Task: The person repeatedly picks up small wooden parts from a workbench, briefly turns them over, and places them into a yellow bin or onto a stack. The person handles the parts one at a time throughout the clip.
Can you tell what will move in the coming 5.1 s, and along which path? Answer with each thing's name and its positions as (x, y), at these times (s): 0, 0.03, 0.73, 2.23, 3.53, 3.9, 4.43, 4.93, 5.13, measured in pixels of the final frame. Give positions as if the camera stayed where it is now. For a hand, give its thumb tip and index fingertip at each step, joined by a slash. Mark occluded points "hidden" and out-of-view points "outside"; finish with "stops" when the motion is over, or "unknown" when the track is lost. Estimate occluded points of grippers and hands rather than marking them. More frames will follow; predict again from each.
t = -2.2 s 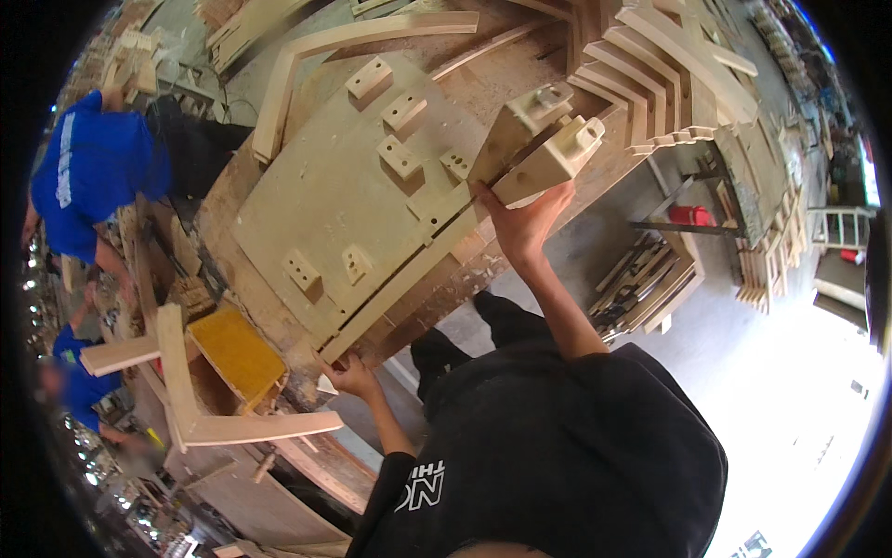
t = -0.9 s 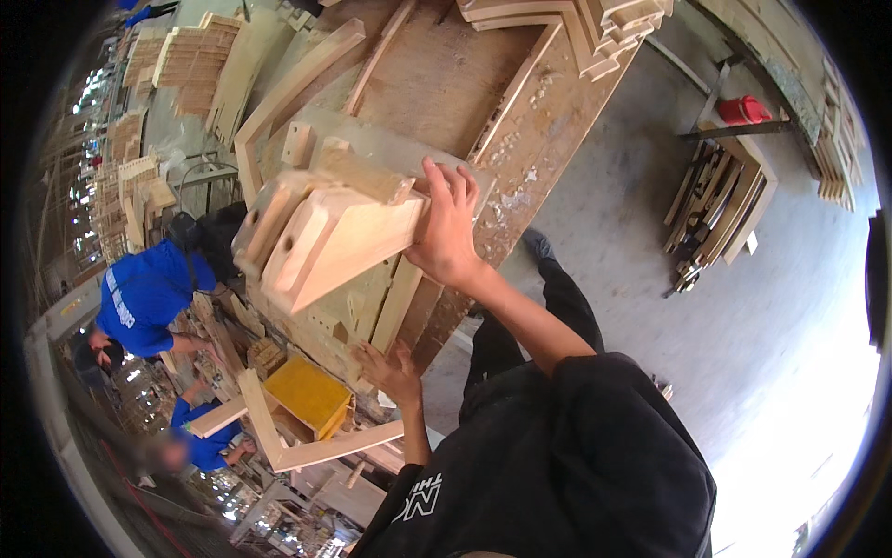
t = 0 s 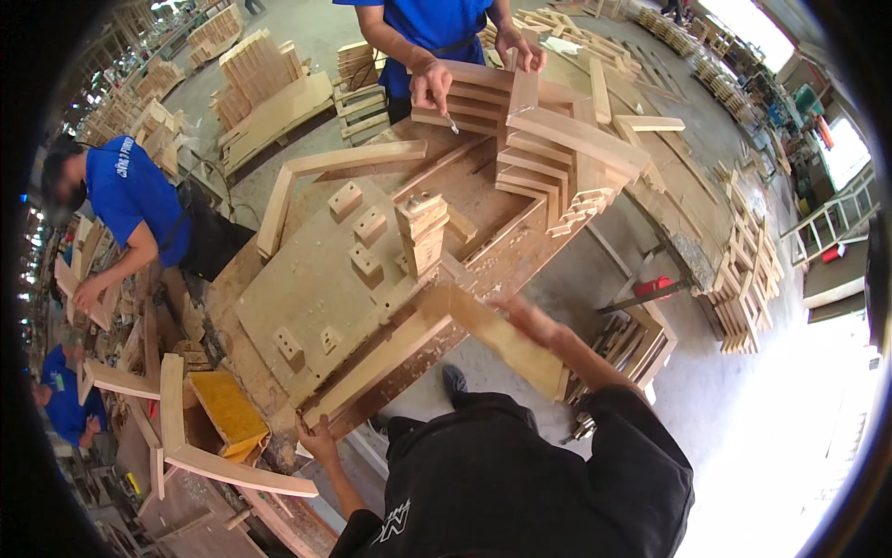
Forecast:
L-shaped wooden frame piece: (411, 335) (412, 338) (507, 276) (564, 119) (576, 139) stops
left hand: (321, 411)/(294, 408) (323, 411)/(295, 407) (231, 336)/(182, 305) (290, 409)/(284, 402) (276, 443)/(261, 445) (298, 440)/(284, 448) (305, 430)/(285, 457) (323, 414)/(282, 447) (324, 418)/(284, 452)
right hand: (504, 296)/(482, 314) (500, 313)/(483, 332) (637, 369)/(601, 328) (554, 136)/(561, 92) (472, 321)/(472, 309) (470, 284)/(478, 275) (467, 296)/(488, 273) (452, 318)/(478, 281) (444, 324)/(477, 281)

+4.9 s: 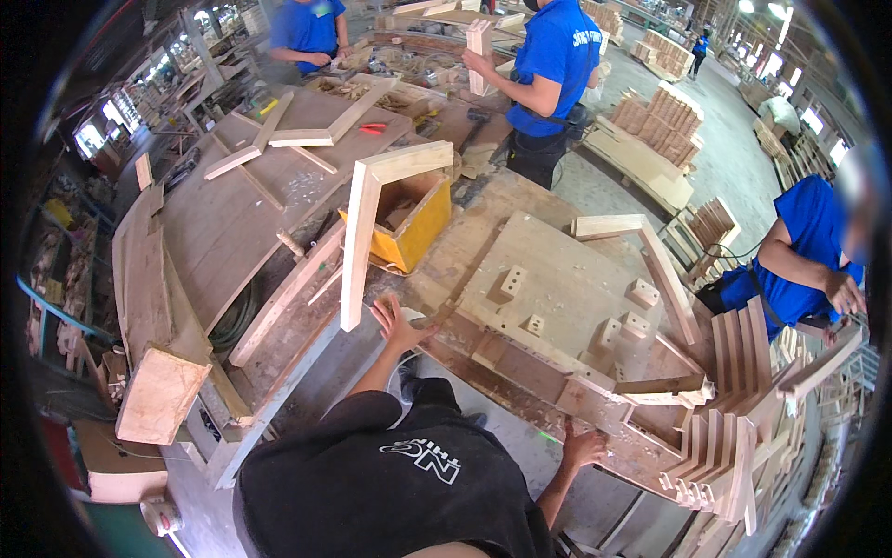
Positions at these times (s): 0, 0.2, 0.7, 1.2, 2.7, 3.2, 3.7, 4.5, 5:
left hand: (441, 328)/(387, 289) (436, 329)/(382, 291) (436, 320)/(387, 287) (505, 303)/(481, 265) (502, 305)/(495, 293) stops

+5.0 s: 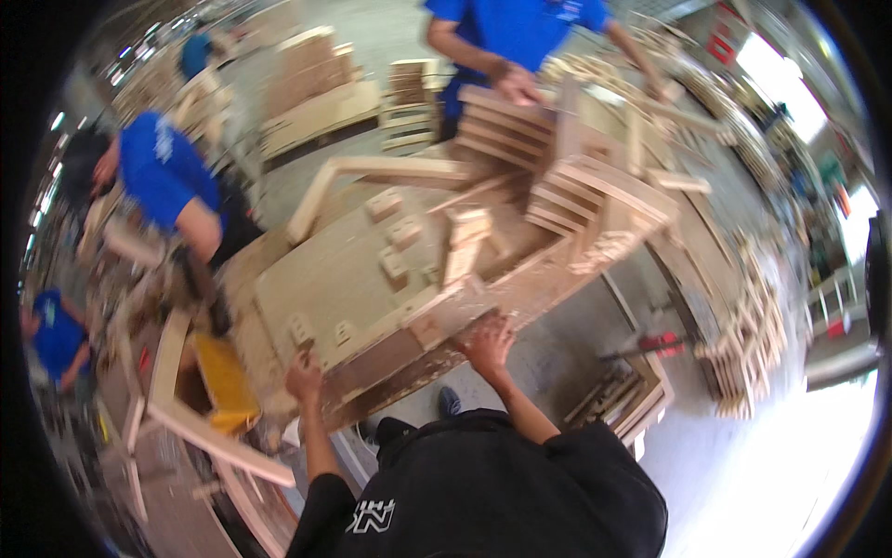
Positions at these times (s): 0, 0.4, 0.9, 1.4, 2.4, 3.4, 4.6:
left hand: (314, 348)/(306, 348) (319, 347)/(310, 348) (316, 348)/(308, 350) (316, 348)/(308, 351) (316, 348)/(308, 350) (311, 351)/(304, 345) (222, 470)/(221, 472)
right hand: (459, 344)/(491, 313) (462, 337)/(494, 305) (459, 339)/(487, 307) (459, 340)/(489, 309) (460, 340)/(490, 309) (455, 359)/(482, 333) (462, 332)/(496, 298)

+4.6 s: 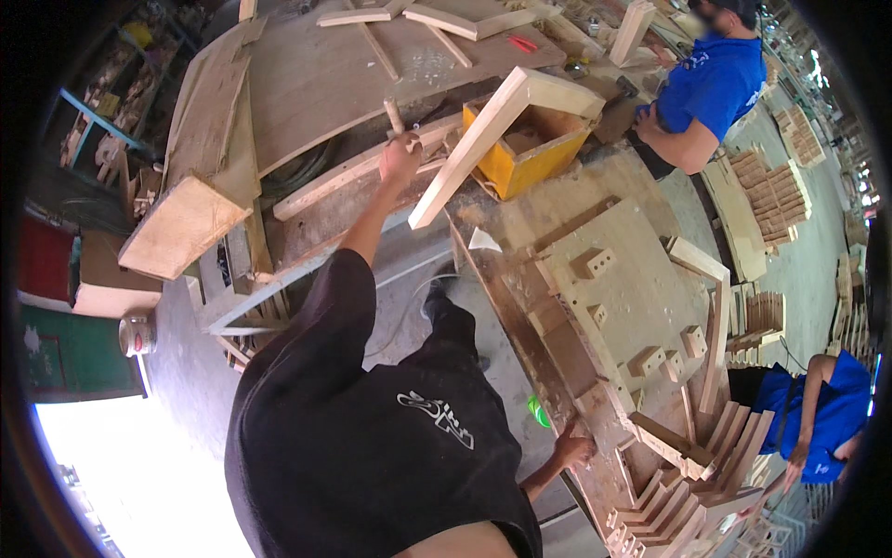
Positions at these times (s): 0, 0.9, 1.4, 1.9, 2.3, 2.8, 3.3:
thin metal chisel: (413, 145) (388, 30) (695, 307) (633, 452) (604, 429) (610, 414) (605, 405)
left hand: (416, 146)/(412, 142) (404, 24)/(401, 18) (703, 254)/(739, 258) (653, 447)/(669, 466) (622, 426)/(638, 436) (633, 411)/(647, 416) (599, 446)/(619, 439)
right hand: (573, 414)/(598, 443) (568, 416)/(592, 443) (563, 416)/(584, 434) (609, 470)/(608, 436) (583, 444)/(588, 432) (583, 430)/(590, 424) (582, 442)/(583, 449)

